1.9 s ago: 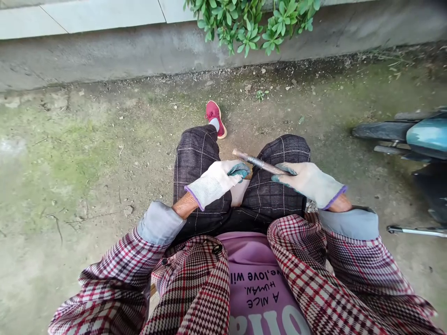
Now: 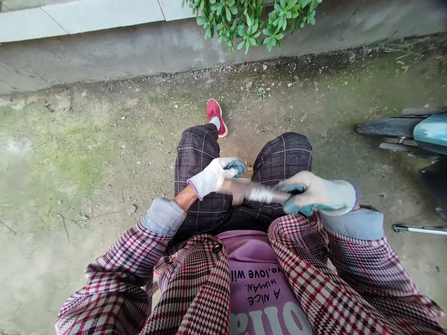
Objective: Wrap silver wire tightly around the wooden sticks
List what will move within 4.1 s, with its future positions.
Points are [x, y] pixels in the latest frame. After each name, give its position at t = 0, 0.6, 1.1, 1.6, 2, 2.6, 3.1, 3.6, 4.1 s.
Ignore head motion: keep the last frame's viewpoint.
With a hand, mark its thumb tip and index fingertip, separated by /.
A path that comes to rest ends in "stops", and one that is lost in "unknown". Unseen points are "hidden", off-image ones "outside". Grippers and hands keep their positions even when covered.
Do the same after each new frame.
wooden stick: [257, 193] [267, 157] [246, 193] [252, 187] [261, 179] [259, 156] [244, 200] [260, 162] [255, 155]
silver wire: [258, 193] [260, 156] [244, 193] [242, 184] [253, 178] [257, 157] [242, 199] [256, 161] [255, 156]
left hand: [239, 171]/[245, 172] [236, 167]/[242, 167] [239, 172]/[244, 173] [241, 172]/[242, 177] [249, 180]/[250, 183] [254, 181]/[258, 179] [242, 173]/[246, 173] [244, 177]/[252, 175] [249, 176]/[253, 176]
right hand: [281, 207]/[272, 202] [278, 171]/[280, 171] [270, 208]/[271, 205] [264, 195]/[261, 193] [271, 186]/[267, 182] [270, 175]/[274, 178] [270, 211]/[269, 208] [274, 176]/[278, 178] [268, 181]/[264, 178]

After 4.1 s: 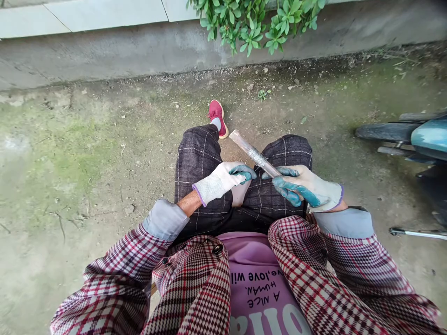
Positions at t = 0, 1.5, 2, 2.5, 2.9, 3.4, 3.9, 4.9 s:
wooden stick: [257, 156] [291, 131] [241, 218] [259, 161] [261, 156] [251, 179] [260, 188] [255, 196]
silver wire: [256, 157] [289, 132] [241, 217] [256, 160] [260, 157] [255, 172] [250, 186] [254, 196]
left hand: [250, 178]/[254, 178] [263, 186]/[266, 186] [254, 183]/[257, 185] [252, 179]/[254, 180] [256, 179]/[256, 179] unknown
right hand: [270, 183]/[265, 180] [295, 162]/[289, 164] [279, 225]/[272, 222] [273, 179]/[271, 177] [274, 180]/[277, 183] [274, 199]/[275, 200] [269, 197]/[267, 195] [278, 208]/[275, 204]

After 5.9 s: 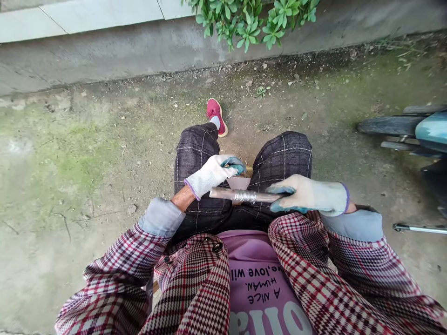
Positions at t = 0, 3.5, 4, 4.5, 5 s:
wooden stick: [246, 196] hidden [251, 159] [250, 159] [255, 183]
silver wire: [244, 195] [253, 163] [249, 159] [249, 159] [258, 185]
left hand: [241, 170]/[242, 171] [243, 172]/[247, 170] [249, 170]/[246, 172] [251, 170]/[245, 169] [252, 179]/[250, 179]

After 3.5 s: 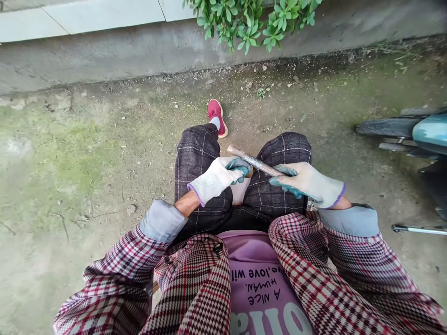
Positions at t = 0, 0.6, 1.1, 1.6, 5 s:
wooden stick: hidden [251, 159] [250, 159] [255, 183] hidden
silver wire: [254, 163] [250, 159] [249, 159] [259, 185] [307, 166]
left hand: [243, 172]/[248, 170] [250, 170]/[247, 172] [252, 170]/[245, 169] [253, 179]/[250, 178] [260, 178]/[260, 180]

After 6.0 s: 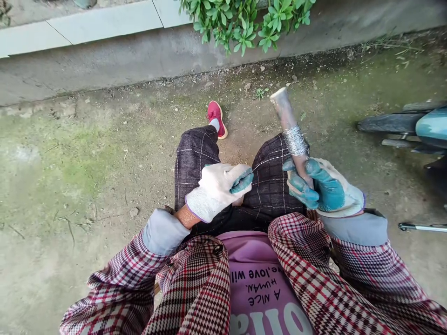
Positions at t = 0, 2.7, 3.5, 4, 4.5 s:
wooden stick: [293, 138] [254, 191] [243, 204] [257, 161] [245, 199]
silver wire: hidden [248, 190] [244, 204] [258, 162] [246, 199]
right hand: [303, 164]/[288, 170] [267, 196]/[270, 199] [263, 210]/[269, 212] [268, 176]/[273, 181] [265, 205]/[269, 207]

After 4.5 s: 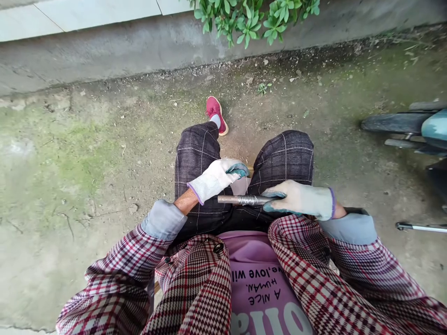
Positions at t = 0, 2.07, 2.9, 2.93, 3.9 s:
wooden stick: [246, 200] [249, 194] [253, 188] [252, 191] [254, 186]
silver wire: [247, 200] [251, 194] [256, 188] [256, 192] hidden
left hand: [242, 174]/[244, 175] [243, 173]/[244, 174] [248, 179]/[250, 180] [248, 180]/[250, 181] unknown

